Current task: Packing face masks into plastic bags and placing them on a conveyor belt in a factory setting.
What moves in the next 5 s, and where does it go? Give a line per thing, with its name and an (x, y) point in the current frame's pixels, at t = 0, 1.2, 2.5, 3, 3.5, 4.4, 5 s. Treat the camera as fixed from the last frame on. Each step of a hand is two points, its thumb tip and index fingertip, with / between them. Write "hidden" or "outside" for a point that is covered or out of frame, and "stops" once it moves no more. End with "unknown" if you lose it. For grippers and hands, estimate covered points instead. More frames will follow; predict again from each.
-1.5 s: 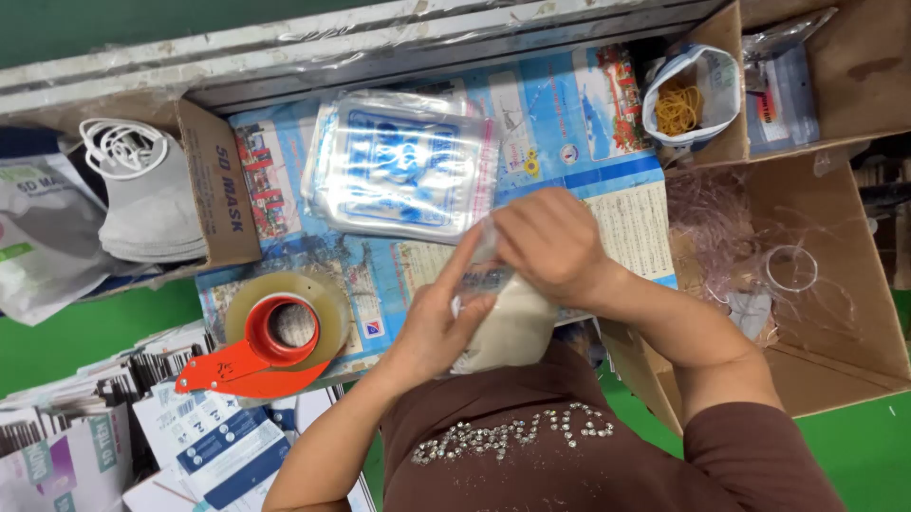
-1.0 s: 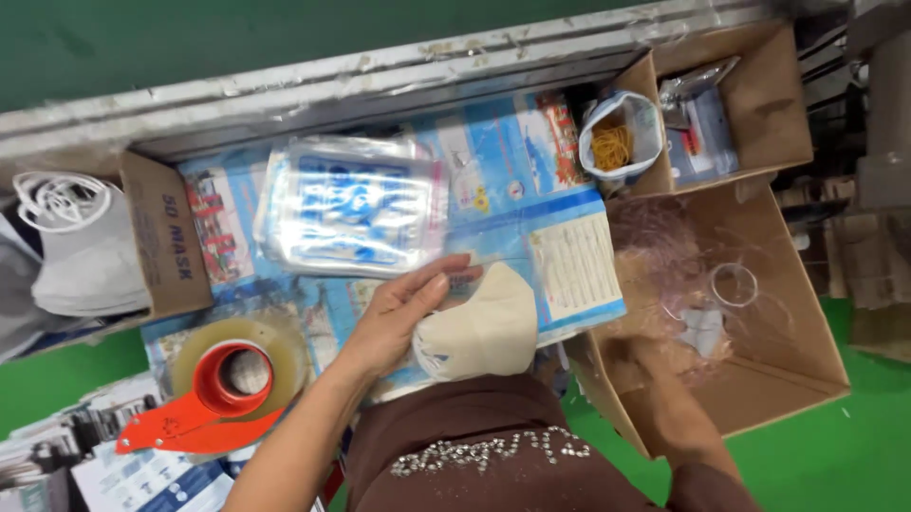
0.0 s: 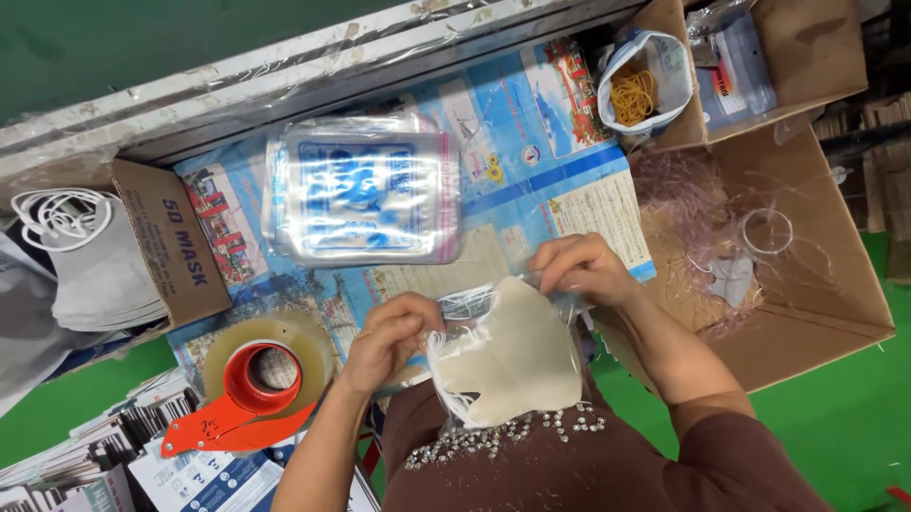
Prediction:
clear bag of cream masks: (505, 353) outside hidden hidden hidden hidden hidden
stack of cream face masks: hidden outside (429, 300) (447, 297) (479, 333) (454, 328) (457, 175)
left hand: (414, 319)/(434, 321) (505, 276)/(506, 267) (439, 313)/(417, 257) (449, 363)/(448, 265) (463, 333)/(452, 291) (485, 333)/(489, 298) (404, 189)/(398, 180)
right hand: (561, 287)/(547, 290) (471, 86)/(486, 4) (471, 306)/(460, 235) (475, 304)/(475, 241) (489, 290)/(478, 255) (485, 307)/(471, 263) (455, 205)/(456, 178)

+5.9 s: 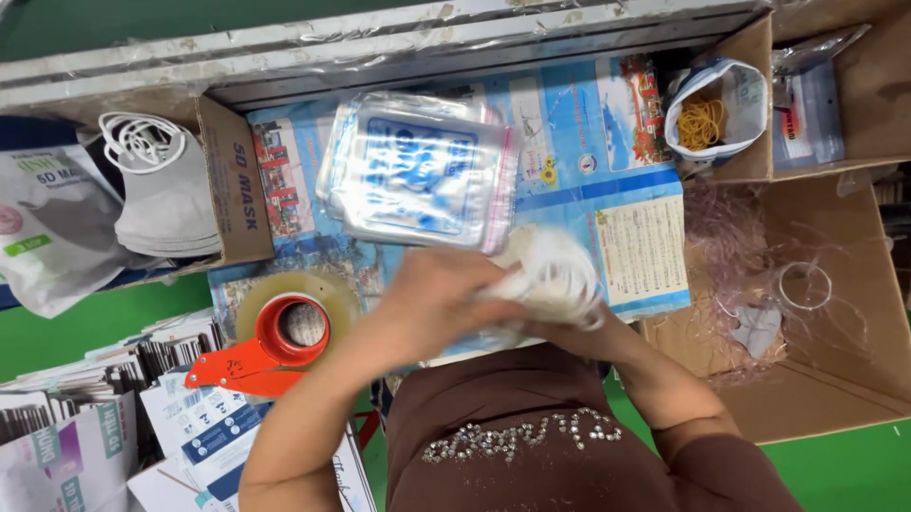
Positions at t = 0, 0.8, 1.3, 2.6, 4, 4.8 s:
stack of cream face masks: (544, 282) (507, 290) (526, 329) (532, 355) outside outside
clear plastic bag: (498, 306) (516, 279) (522, 315) (529, 346) outside outside
left hand: (516, 322)/(513, 282) (493, 279)/(490, 271) (509, 296)/(500, 226) (486, 300)/(507, 282) (572, 277)/(576, 266) (571, 271)/(575, 262)
right hand: (522, 326)/(511, 289) (639, 222)/(650, 220) (519, 250)/(515, 224) (576, 292)/(566, 284) (580, 215)/(581, 199) (569, 212)/(568, 200)

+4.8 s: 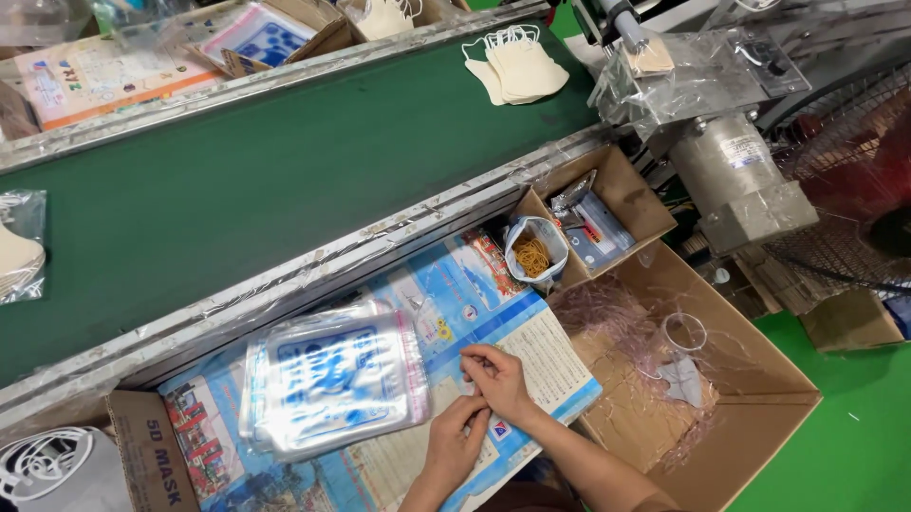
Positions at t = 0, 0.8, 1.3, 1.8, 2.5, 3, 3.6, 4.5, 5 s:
stack of cream face masks: (518, 68) (518, 68) (431, 93) (381, 205) (454, 442) (435, 480) (466, 510) (446, 338) (425, 369)
left hand: (487, 413)/(487, 404) (483, 410)/(485, 402) (484, 415)/(486, 408) (437, 423)/(423, 395) outside/(386, 431) (440, 510)/(429, 464) (463, 511)/(463, 480) (376, 390)/(357, 372) (349, 394)/(344, 386)
right hand: (466, 364)/(462, 354) (454, 343)/(453, 328) (414, 140)/(441, 82) (438, 218)/(426, 191) (451, 454)/(435, 415) (470, 488)/(443, 427) (456, 486)/(430, 447) (439, 373)/(432, 356) (431, 399)/(425, 371)

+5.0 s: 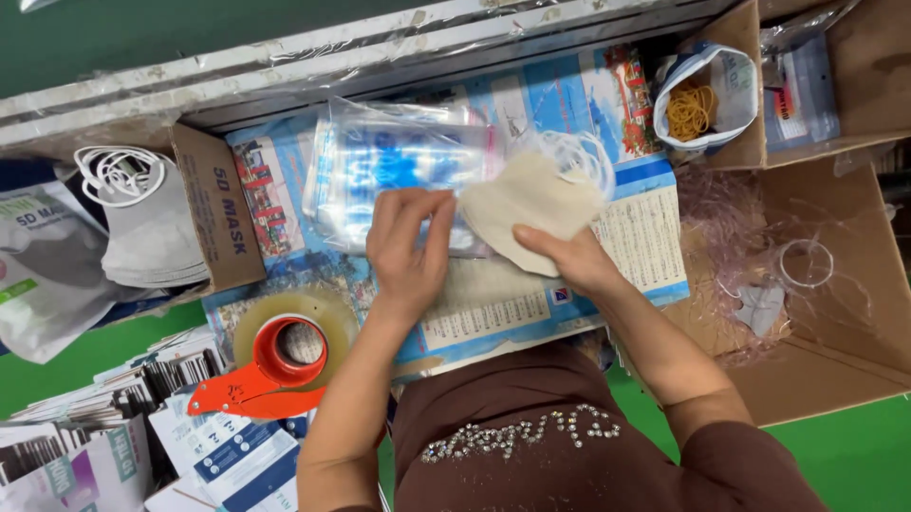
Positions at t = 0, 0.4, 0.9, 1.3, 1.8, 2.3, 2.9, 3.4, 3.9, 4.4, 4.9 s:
stack of cream face masks: (534, 206) (542, 289) (522, 381) (531, 363) (550, 412) (577, 440) (529, 380) (524, 397) (522, 373) outside outside
clear plastic bag: (413, 185) (469, 272) (513, 344) (520, 301) (523, 332) (530, 348) (512, 334) (511, 382) (517, 357) (9, 20) outside
left hand: (444, 204)/(441, 193) (475, 296)/(465, 267) (530, 349)/(514, 271) (496, 294)/(486, 285) (500, 301)/(494, 255) (493, 309)/(489, 237) (468, 292)/(482, 254) (453, 328)/(475, 307) (456, 352)/(459, 345) (344, 153)/(290, 107) (542, 277)/(546, 270)
right hand: (520, 235)/(521, 201) (515, 289)/(522, 261) (543, 324)/(519, 305) (583, 255)/(588, 250) (517, 277)/(520, 258) (560, 259)/(572, 255) (722, 277)/(733, 266) (548, 307)/(539, 300) (556, 294)/(556, 273) (558, 233)/(555, 218) outside

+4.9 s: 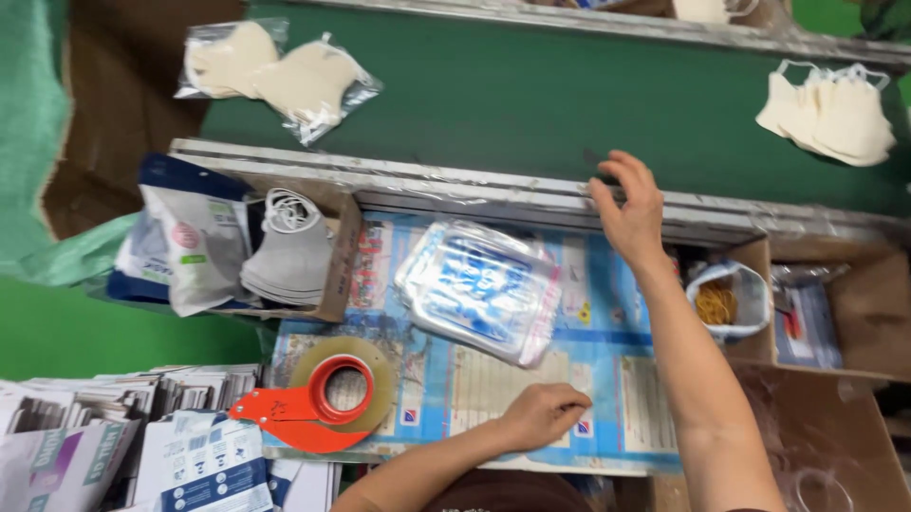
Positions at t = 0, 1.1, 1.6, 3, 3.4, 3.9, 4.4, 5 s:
stack of cream face masks: (831, 114) (831, 114) (831, 114) (610, 422) (547, 369) (551, 407) (550, 403) (550, 437)
left hand: (582, 410)/(587, 404) (592, 415)/(600, 409) (597, 411)/(602, 405) (470, 373)/(525, 373) (518, 427)/(516, 409) (523, 444)/(530, 403) (525, 437)/(538, 402) (517, 440)/(539, 414)
right hand: (593, 187)/(599, 172) (597, 180)/(610, 166) (571, 141)/(601, 84) (554, 417)/(555, 378) (555, 428)/(564, 380) (542, 415)/(549, 383) (534, 425)/(535, 382) (531, 441)/(531, 391)

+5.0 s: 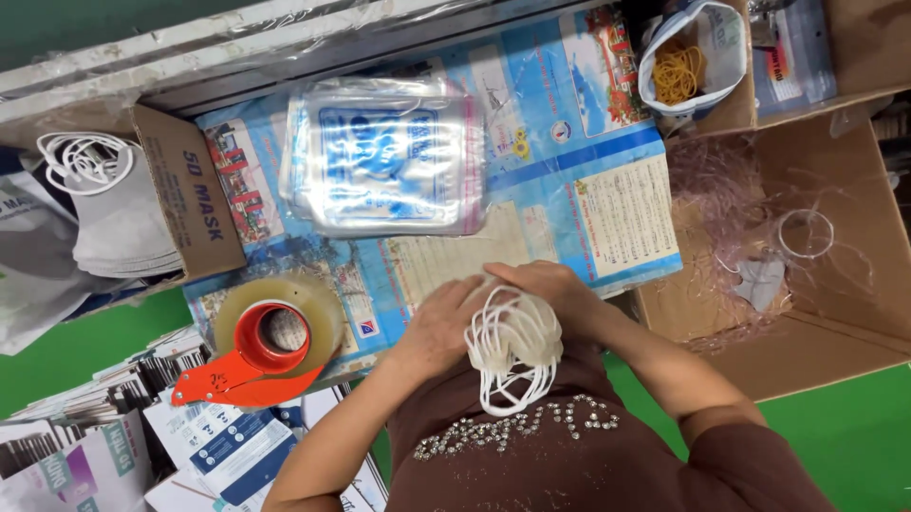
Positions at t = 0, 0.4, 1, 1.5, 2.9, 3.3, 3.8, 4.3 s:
stack of cream face masks: (514, 338) (506, 159) (519, 225) (524, 323) (499, 331) (497, 355) (510, 322) (531, 308)
clear plastic bag: (394, 159) (391, 165) (422, 225) (487, 315) (509, 289) (505, 308) (507, 287) (512, 285)
left hand: (489, 326)/(505, 295) (443, 171)/(434, 156) (481, 282)/(481, 262) (526, 329)/(528, 288) (483, 275)/(491, 262) (493, 283)/(490, 231) (477, 273)/(473, 220) (470, 266)/(489, 234)
right hand: (506, 317)/(494, 266) (494, 195)/(491, 176) (496, 257)/(495, 224) (498, 333)/(491, 302) (586, 243)/(610, 221) (505, 245)/(503, 217) (582, 178)/(590, 166) (692, 244)/(705, 221)

